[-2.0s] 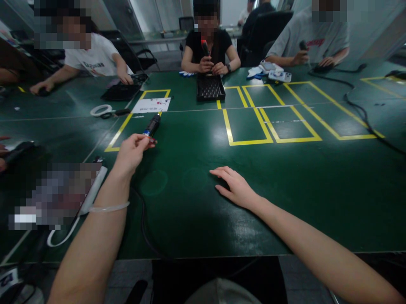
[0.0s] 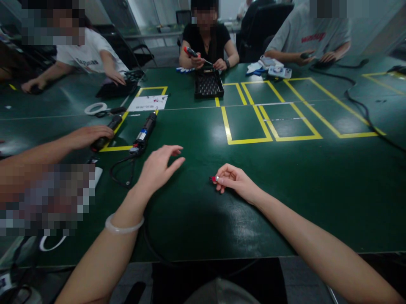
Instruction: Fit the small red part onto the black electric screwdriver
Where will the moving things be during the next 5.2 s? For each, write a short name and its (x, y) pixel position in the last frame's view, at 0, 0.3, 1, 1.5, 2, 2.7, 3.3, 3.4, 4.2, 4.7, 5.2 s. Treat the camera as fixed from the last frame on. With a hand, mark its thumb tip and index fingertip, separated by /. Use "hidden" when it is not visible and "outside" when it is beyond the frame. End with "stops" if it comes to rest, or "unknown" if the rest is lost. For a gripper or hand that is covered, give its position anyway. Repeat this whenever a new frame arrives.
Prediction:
black electric screwdriver: (144, 133) (143, 134) (164, 140) (208, 154) (218, 164) (217, 163) (211, 157) (205, 154) (141, 138) stops
small red part: (214, 180) (215, 179) (216, 178) (216, 178) (212, 178) (212, 178) (201, 167) (195, 164) (139, 148) (154, 153) (171, 158)
left hand: (182, 160)/(181, 151) (141, 154)/(128, 160) (174, 160)/(166, 169) (200, 182)/(193, 186) (205, 191)/(198, 193) (214, 184)/(194, 182) (201, 170)/(182, 172) (197, 168)/(178, 171) (141, 149)/(126, 156) (146, 151)/(141, 149) (136, 146)/(135, 145)
right hand: (216, 180)/(218, 177) (217, 180)/(220, 177) (217, 180)/(220, 177) (218, 183)/(219, 183) (216, 185)/(215, 184) (217, 183)/(212, 183) (217, 186)/(211, 181) (218, 186)/(212, 183) stops

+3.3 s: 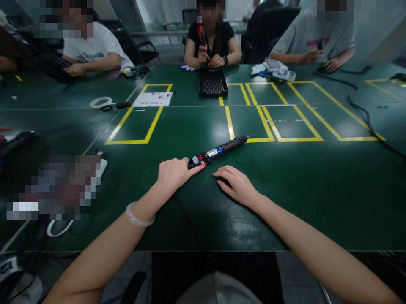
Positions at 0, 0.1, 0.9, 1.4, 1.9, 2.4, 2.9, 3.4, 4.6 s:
black electric screwdriver: (215, 152) (210, 149) (148, 131) (149, 131) (149, 131) (149, 131) (149, 131) (149, 131) (165, 135)
small red part: (203, 163) (198, 160) (143, 143) (158, 147) (175, 153) (195, 160) (208, 174) (214, 181) (223, 166)
left hand: (204, 166)/(184, 167) (199, 163)/(180, 166) (146, 143)/(130, 149) (150, 145)/(145, 143) (141, 140)/(139, 140) (194, 159)/(195, 154) (211, 177)/(211, 172) (214, 184)/(214, 183) (173, 154)/(165, 162)
right hand: (219, 181)/(213, 177) (219, 181)/(213, 178) (219, 182)/(214, 181) (219, 182)/(214, 181) (218, 182)/(214, 181) (219, 180)/(214, 178) (215, 180)/(212, 175) (214, 184)/(214, 179) (226, 167)/(227, 166)

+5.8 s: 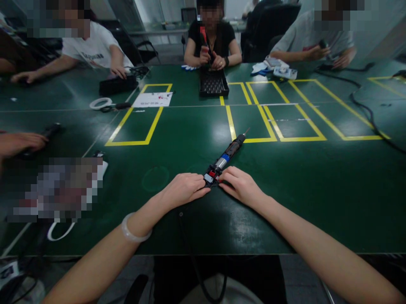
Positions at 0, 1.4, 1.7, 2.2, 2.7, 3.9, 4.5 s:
black electric screwdriver: (223, 160) (223, 158) (222, 159) (220, 159) (219, 155) (151, 130) (154, 129)
small red part: (217, 177) (211, 172) (210, 173) (209, 173) (204, 166) (148, 142) (157, 138)
left hand: (209, 190)/(200, 191) (208, 179)/(191, 180) (208, 180)/(192, 180) (211, 179)/(189, 181) (205, 169)/(185, 170) (152, 143)/(145, 141) (154, 137)/(158, 139)
right hand: (220, 184)/(218, 183) (216, 179)/(214, 179) (213, 178)/(212, 179) (212, 176)/(212, 179) (215, 174)/(209, 173) (216, 176)/(212, 177) (216, 175)/(212, 177)

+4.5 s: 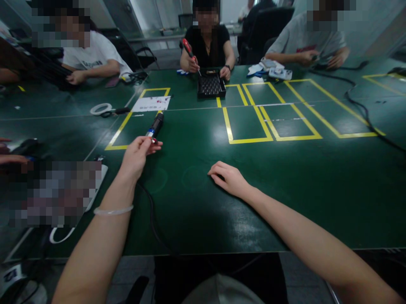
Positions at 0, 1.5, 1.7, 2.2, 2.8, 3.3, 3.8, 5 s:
black electric screwdriver: (152, 131) (152, 131) (152, 131) (150, 134) (160, 138) (194, 146) (214, 157) (216, 155)
small red part: (155, 141) (207, 177) (208, 176) (210, 173) (211, 173) (213, 172) (210, 174) (206, 170)
left hand: (152, 140)/(156, 142) (206, 180)/(207, 178) (198, 171)/(200, 170) (145, 155)/(136, 156) (169, 156)/(164, 164) (195, 175)/(189, 179) (201, 186)/(194, 187) (208, 175)/(189, 177)

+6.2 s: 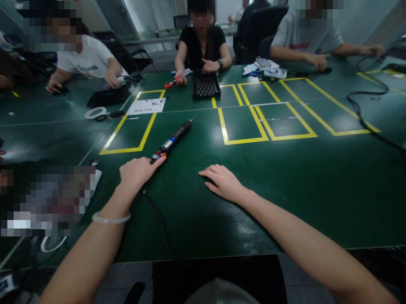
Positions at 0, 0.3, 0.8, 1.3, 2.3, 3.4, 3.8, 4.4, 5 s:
black electric screwdriver: (169, 143) (146, 138) (142, 136) (142, 137) (142, 137) (144, 138) (153, 142) (201, 155) (205, 158)
small red part: (164, 155) (142, 149) (140, 149) (157, 158) (201, 181) (204, 179) (204, 178) (208, 178) (205, 175)
left hand: (166, 158)/(152, 168) (146, 150)/(128, 164) (146, 151)/(133, 150) unknown
right hand: (206, 183)/(199, 175) (206, 183)/(200, 177) (206, 183)/(201, 179) (206, 182)/(201, 178) (202, 183)/(203, 181) (205, 181)/(209, 178) (206, 181)/(209, 178) (210, 180)/(208, 180) (207, 179)/(205, 179)

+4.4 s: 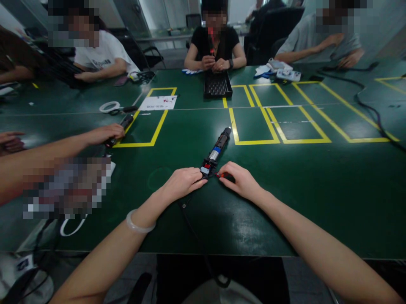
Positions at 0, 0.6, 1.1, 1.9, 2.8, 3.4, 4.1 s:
black electric screwdriver: (215, 153) (219, 156) (216, 155) (187, 143) (152, 135) stops
small red part: (219, 176) (216, 173) (208, 171) (177, 153) (149, 147) (203, 166) (210, 186)
left hand: (206, 181)/(198, 184) (207, 185)/(199, 186) (210, 175)/(190, 175) (180, 156)/(165, 163) (152, 149)/(143, 146) (201, 169)/(200, 166) (211, 191)/(208, 185)
right hand: (221, 179)/(219, 178) (217, 177)/(216, 177) (215, 180)/(206, 171) (217, 184)/(208, 171) (216, 185)/(208, 172) (216, 181)/(212, 176) (214, 188)/(213, 186)

